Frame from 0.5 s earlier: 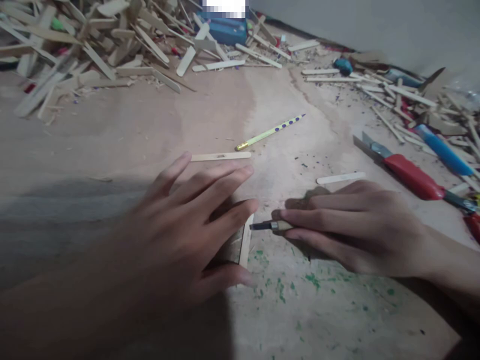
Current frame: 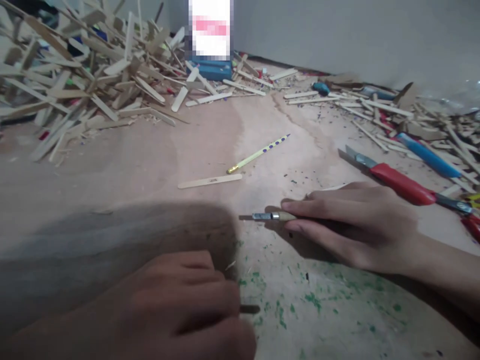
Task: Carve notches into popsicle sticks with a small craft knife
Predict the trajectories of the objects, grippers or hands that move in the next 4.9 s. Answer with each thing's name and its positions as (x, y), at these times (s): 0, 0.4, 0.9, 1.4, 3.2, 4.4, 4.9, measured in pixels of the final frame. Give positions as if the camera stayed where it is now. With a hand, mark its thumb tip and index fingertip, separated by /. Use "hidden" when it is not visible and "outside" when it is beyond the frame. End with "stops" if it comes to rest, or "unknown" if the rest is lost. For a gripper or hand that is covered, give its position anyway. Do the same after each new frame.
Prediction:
small craft knife with wooden handle: (282, 216) (287, 213) (289, 208) (280, 240) (266, 242) stops
wooden popsicle stick: (241, 258) (241, 253) (241, 246) (243, 244) (242, 248) (247, 245) (249, 243)
right hand: (286, 224)/(274, 214) (290, 218)/(279, 212) (294, 217)/(286, 212) (287, 249)/(273, 237) (265, 260)/(285, 260) (283, 249)/(309, 295) unknown

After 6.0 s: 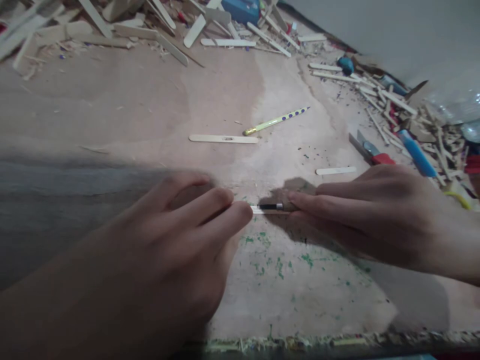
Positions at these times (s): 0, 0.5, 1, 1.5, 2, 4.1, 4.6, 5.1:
small craft knife with wooden handle: (285, 206) (285, 208) (300, 211) (305, 212) (274, 224) (285, 229) stops
wooden popsicle stick: (256, 210) (255, 210) (255, 210) (276, 255) (267, 236) (255, 223) stops
left hand: (229, 248)/(214, 260) (233, 247)/(233, 236) (240, 232)/(236, 231) (261, 284)/(250, 287) (276, 299)/(240, 290) (231, 258)/(250, 244) (224, 251)/(235, 243) (214, 242)/(240, 239)
right hand: (295, 217)/(291, 219) (291, 219)/(279, 210) (304, 216)/(293, 223) (307, 220)/(297, 223) (274, 232)/(254, 231) (317, 237)/(312, 257) (334, 252)/(313, 272) (320, 226)/(309, 241)

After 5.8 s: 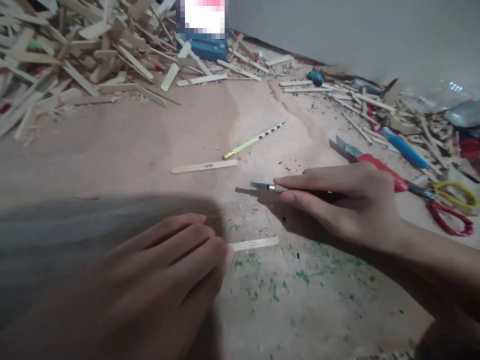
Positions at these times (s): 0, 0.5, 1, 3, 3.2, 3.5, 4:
small craft knife with wooden handle: (277, 188) (284, 210) (281, 241) (276, 236) (275, 244) (275, 242) (276, 240)
right hand: (278, 194)/(268, 193) (291, 213)/(271, 212) (293, 239)/(283, 251) (286, 242)/(269, 236) (286, 246)/(267, 240) (287, 247)/(267, 240) (289, 241)/(268, 235)

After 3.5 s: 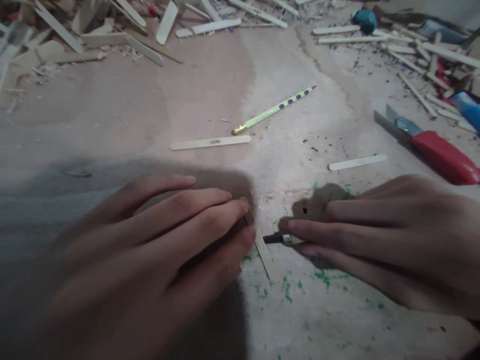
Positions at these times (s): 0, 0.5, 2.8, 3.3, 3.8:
left hand: (247, 249)/(251, 240) (247, 297)/(258, 266) (260, 322)/(270, 258) (241, 329)/(258, 251) (248, 346)/(269, 253)
right hand: (308, 247)/(282, 235) (312, 242)/(284, 231) (333, 226)/(321, 259) (335, 257)/(299, 249) (347, 247)/(310, 246)

